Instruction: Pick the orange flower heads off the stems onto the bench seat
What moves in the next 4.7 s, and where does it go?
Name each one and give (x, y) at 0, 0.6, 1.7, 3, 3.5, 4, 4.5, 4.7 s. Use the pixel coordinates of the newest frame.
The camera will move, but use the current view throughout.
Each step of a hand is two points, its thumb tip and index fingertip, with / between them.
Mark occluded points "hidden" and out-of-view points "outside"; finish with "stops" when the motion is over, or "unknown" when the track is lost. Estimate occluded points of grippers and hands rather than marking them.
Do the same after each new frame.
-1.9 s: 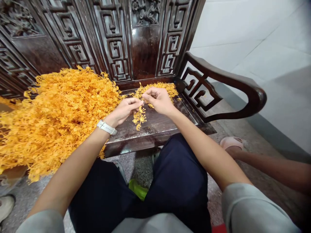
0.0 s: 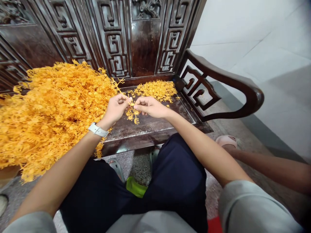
orange flower sprig: (132, 111) (121, 112) (127, 111) (120, 94) (114, 97) (97, 91) (119, 98) (118, 99)
left hand: (135, 99)/(129, 103) (127, 100)/(123, 103) (129, 95)/(124, 98) (116, 82)/(110, 86) (109, 83)/(101, 84) (99, 83)/(94, 87) (116, 85)/(112, 89) (119, 86)/(113, 89)
right hand: (131, 109)/(136, 110) (148, 182)/(146, 174) (129, 110)/(138, 113) (124, 88)/(129, 94) (111, 114)/(121, 123) (133, 87)/(129, 101) (124, 94)/(130, 97) (121, 103)/(129, 108)

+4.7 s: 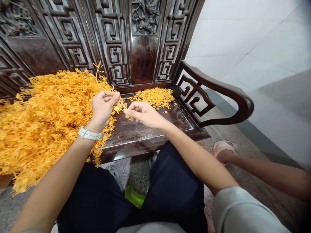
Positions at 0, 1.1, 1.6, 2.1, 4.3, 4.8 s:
orange flower sprig: (120, 106) (127, 106) (126, 113) (104, 102) hidden hidden
orange flower head: hidden hidden (127, 122) (157, 67) hidden hidden
left hand: (120, 93)/(115, 96) (123, 96)/(120, 100) (125, 99)/(121, 99) (103, 95)/(100, 96) (125, 120)/(122, 113) (107, 114)/(107, 115)
right hand: (123, 110)/(130, 115) (135, 101)/(140, 105) (125, 119)/(133, 122) (132, 109)/(136, 116) unknown

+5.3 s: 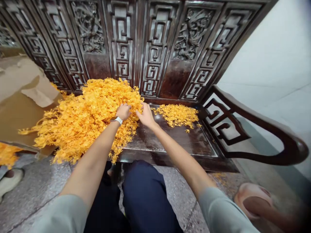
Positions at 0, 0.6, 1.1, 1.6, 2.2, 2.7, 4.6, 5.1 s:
orange flower sprig: hidden (133, 98) (149, 100) (165, 102) (176, 87) (224, 78) (180, 119) (186, 131)
left hand: (131, 114)/(131, 110) (134, 106)/(131, 94) (137, 112)/(133, 97) (132, 114)/(131, 99) (130, 116)/(130, 103) (134, 114)/(135, 102) (171, 93)/(173, 106) (176, 99)/(172, 107)
right hand: (137, 112)/(139, 106) (130, 103)/(135, 104) (152, 104)/(160, 106) (176, 104)/(185, 105) (187, 90)/(202, 96) (266, 75)/(279, 97) (188, 109)/(196, 113) (185, 108)/(186, 112)

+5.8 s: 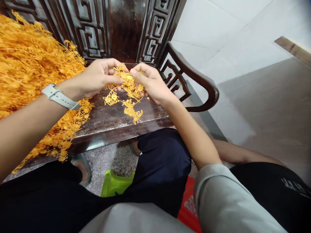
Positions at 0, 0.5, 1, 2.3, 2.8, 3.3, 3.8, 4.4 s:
orange flower sprig: (127, 92) (130, 83) (144, 83) (121, 80) (121, 88) (116, 95) (128, 94) (110, 99)
left hand: (127, 83)/(127, 74) (127, 89)/(125, 78) unknown
right hand: (128, 66)/(134, 76) (142, 55)/(143, 69) (161, 45)/(157, 63) (124, 59)/(125, 74) (122, 91)/(124, 86) (123, 82)/(122, 79) (128, 68)/(133, 69) (132, 73)/(136, 79)

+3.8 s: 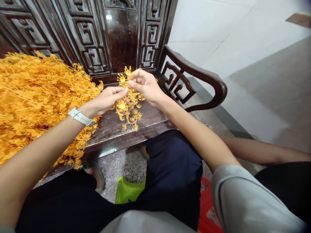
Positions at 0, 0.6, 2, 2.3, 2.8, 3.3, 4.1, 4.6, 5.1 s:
orange flower sprig: (128, 102) (113, 108) (117, 112) (115, 110) (109, 110) (105, 111) (120, 126) (118, 120) (113, 124)
orange flower head: hidden hidden hidden (129, 93) (179, 78) (133, 51) hidden hidden hidden
orange flower head: hidden hidden hidden hidden hidden hidden (123, 111) (123, 105) (142, 132)
left hand: (131, 89)/(127, 98) (125, 95)/(122, 102) (117, 114)/(110, 123) (116, 115)/(112, 123) unknown
right hand: (125, 80)/(131, 79) (131, 82)/(135, 87) (124, 93)/(133, 96) (125, 94)/(135, 97) (145, 100)/(146, 102) (152, 73)/(144, 83) (118, 117)/(124, 119) (119, 99)/(128, 106) (144, 134)/(142, 133)

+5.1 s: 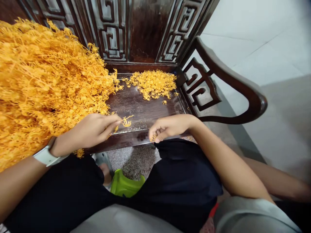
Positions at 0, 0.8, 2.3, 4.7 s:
orange flower sprig: (122, 122) (126, 113) (122, 118) (119, 123)
left hand: (119, 126)/(118, 130) (130, 111)/(128, 117) (131, 98)/(128, 104) (118, 120)/(110, 127)
right hand: (156, 140)/(153, 138) (131, 109)/(134, 115) (129, 104)/(131, 98) unknown

